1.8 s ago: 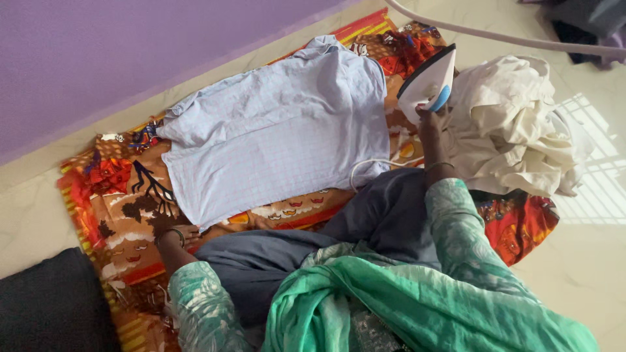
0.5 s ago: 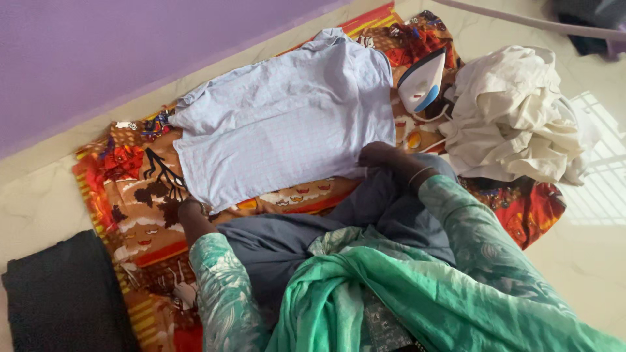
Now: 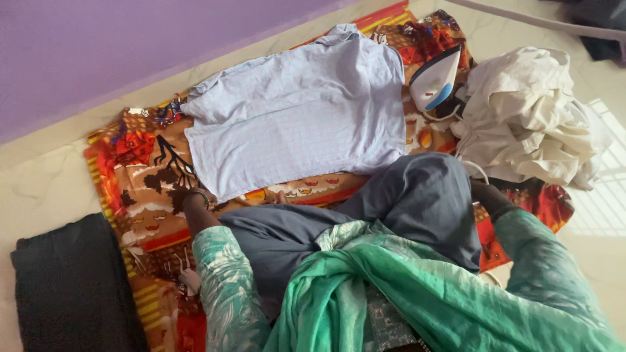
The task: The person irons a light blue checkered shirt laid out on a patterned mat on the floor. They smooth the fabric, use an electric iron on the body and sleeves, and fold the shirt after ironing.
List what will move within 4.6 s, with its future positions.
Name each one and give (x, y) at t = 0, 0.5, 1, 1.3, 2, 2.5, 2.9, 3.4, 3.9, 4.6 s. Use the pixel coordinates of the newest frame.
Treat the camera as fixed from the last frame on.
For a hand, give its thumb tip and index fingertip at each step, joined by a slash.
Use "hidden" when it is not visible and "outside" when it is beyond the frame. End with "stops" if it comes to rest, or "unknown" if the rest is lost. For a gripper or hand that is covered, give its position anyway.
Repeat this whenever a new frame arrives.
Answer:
light blue checkered shirt: (299, 117) (299, 117) (299, 120) (298, 116) (299, 118) (301, 121) (300, 115) (285, 118) stops
left hand: (217, 197)/(206, 192) (219, 194)/(195, 190) (222, 187)/(200, 162) (214, 184)/(213, 172) (207, 192)/(200, 178) (204, 207)/(198, 194) (185, 179)/(181, 174) (199, 154)/(190, 152) (194, 156)/(186, 156) (295, 134)/(287, 127)
right hand: (458, 153)/(473, 156) (381, 147)/(401, 141) (381, 164)/(389, 158) (389, 145)/(391, 136) (417, 161)/(426, 144) (444, 162)/(436, 160) (443, 122)/(435, 122) (355, 70)/(350, 55) (377, 116)/(380, 108) (361, 124)/(371, 114)

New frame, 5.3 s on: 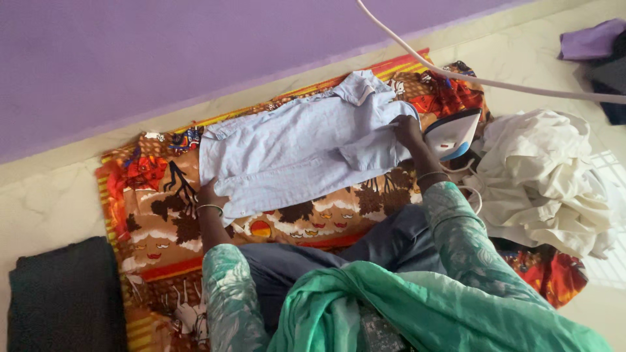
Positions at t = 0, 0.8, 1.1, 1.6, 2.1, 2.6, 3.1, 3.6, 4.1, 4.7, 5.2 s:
light blue checkered shirt: (311, 147) (307, 143) (306, 146) (313, 149) (309, 157) (312, 153) (313, 158) (317, 167) (309, 175) (296, 174) (296, 174)
left hand: (233, 197)/(218, 172) (220, 217)/(202, 215) (217, 225)/(206, 220) (212, 232)/(208, 225) (218, 200)/(208, 182) (233, 199)/(225, 192) (225, 196)/(215, 184) (238, 195)/(212, 182) (225, 146)/(220, 131) (229, 125)/(225, 122) (183, 171)/(172, 156)
right hand: (390, 126)/(388, 122) (406, 148)/(410, 140) (405, 147)/(418, 133) (418, 155)/(436, 145) (390, 156)/(395, 145) (390, 166)/(399, 157) (389, 173)/(402, 158) (339, 181)/(347, 156) (340, 186)/(344, 163) (343, 199)/(344, 178) (343, 195)/(343, 176)

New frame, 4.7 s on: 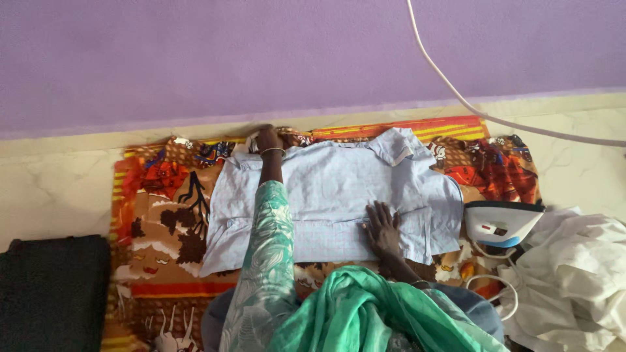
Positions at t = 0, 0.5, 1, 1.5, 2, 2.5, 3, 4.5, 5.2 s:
light blue checkered shirt: (337, 200) (337, 200) (337, 200) (337, 200) (337, 200) (343, 169) (356, 168) (336, 180) (339, 177)
left hand: (275, 129)/(272, 125) (223, 159)/(217, 142) (207, 150)/(191, 137) (249, 150)/(241, 130) (292, 183)/(278, 165) (294, 182)/(287, 171) (307, 202)/(293, 177) (237, 196)/(220, 195) (224, 202)/(218, 203)
right hand: (364, 224)/(370, 205) (365, 220)/(370, 203) (373, 215)/(375, 199) (365, 201)/(369, 186) (367, 184)/(372, 180) (415, 159)/(433, 145) (437, 161)/(453, 150) (418, 201)/(423, 197) (430, 210)/(433, 211)

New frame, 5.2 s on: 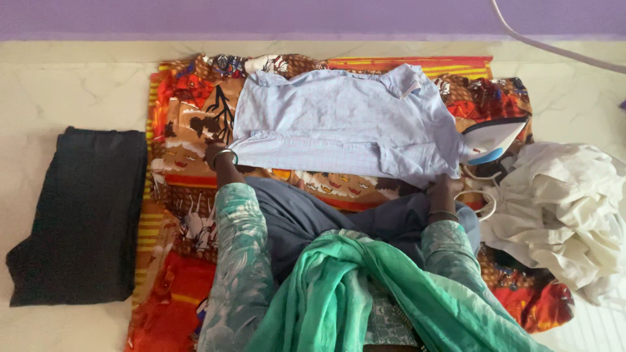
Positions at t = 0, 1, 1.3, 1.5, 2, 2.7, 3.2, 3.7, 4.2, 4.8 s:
light blue checkered shirt: (346, 123) (354, 117) (357, 117) (357, 116) (349, 120) (349, 120) (348, 120) (351, 118) stops
white and blue electric iron: (491, 140) (491, 140) (491, 140) (491, 140) (491, 140) (491, 140) (491, 140) (491, 140) (532, 115) (519, 110)
left hand: (225, 145)/(220, 147) (333, 172)/(327, 151) (359, 164)/(357, 149) (390, 168)/(388, 152) (397, 154)/(392, 147) (396, 168)/(401, 143) (384, 160)/(385, 144) (337, 176)/(342, 152) (314, 164)/(311, 140) (316, 168)/(313, 145)
right hand: (442, 168)/(445, 169) (405, 158)/(418, 148) (434, 157)/(443, 147) (431, 158)/(439, 147) (426, 158)/(432, 145) (420, 159)/(422, 150) (422, 156)/(431, 149) (439, 154)/(457, 156) (499, 131)/(522, 128) (500, 129)/(524, 103)

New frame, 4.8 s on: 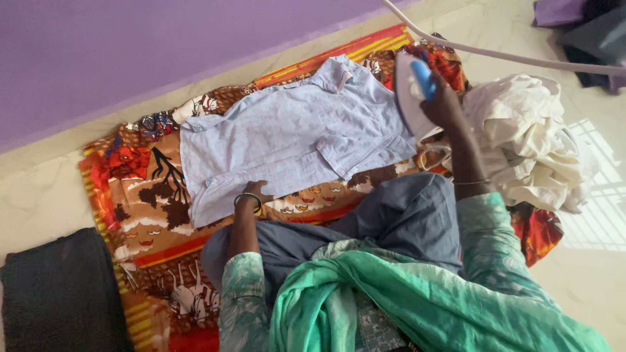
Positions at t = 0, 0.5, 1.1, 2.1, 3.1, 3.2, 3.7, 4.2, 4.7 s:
light blue checkered shirt: (296, 140) (296, 140) (296, 140) (296, 140) (296, 140) (296, 140) (296, 140) (296, 140) (304, 157)
white and blue electric iron: (417, 93) (359, 128) (351, 93) (333, 102) (286, 130) (293, 125) (317, 109) (288, 168) (285, 183)
left hand: (279, 199)/(268, 179) (278, 200)/(267, 179) (276, 208)/(266, 182) (281, 208)/(269, 183) (283, 208)/(271, 183) (282, 208)/(269, 182) (272, 188)/(256, 173) (238, 165)/(227, 150) (212, 124)/(200, 113)
right hand: (423, 102)/(433, 72) (368, 141)/(362, 110) (356, 96)/(349, 66) (336, 117)/(342, 73) (302, 144)/(288, 109) (308, 138)/(296, 103) (330, 125)/(334, 92) (306, 183)/(307, 148) (306, 202)/(306, 163)

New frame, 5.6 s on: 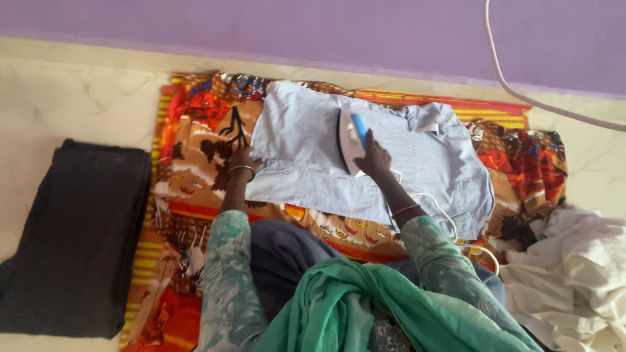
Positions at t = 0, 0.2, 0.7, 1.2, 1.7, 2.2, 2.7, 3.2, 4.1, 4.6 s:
light blue checkered shirt: (370, 161) (370, 161) (361, 164) (356, 171) stops
white and blue electric iron: (354, 140) (351, 138) (353, 136) (348, 130) (334, 162) (321, 130) (303, 163) (298, 128) (298, 135) (293, 138)
left hand: (266, 159)/(254, 146) (257, 158)/(252, 148) (256, 185)/(240, 169) (284, 169)/(265, 159) (282, 171)/(272, 158) (288, 191)/(281, 167) (279, 178)/(270, 168) (284, 182)/(271, 163) (263, 146)/(258, 136) (253, 137)/(243, 124)
right hand: (355, 162)/(373, 128) (351, 157)/(370, 125) (351, 155)/(371, 123) (345, 148)/(366, 112) (340, 190)/(347, 151) (324, 154)/(330, 113) (312, 185)/(311, 148) (302, 150)/(307, 112) (309, 157)/(306, 121) (303, 161)/(301, 123)

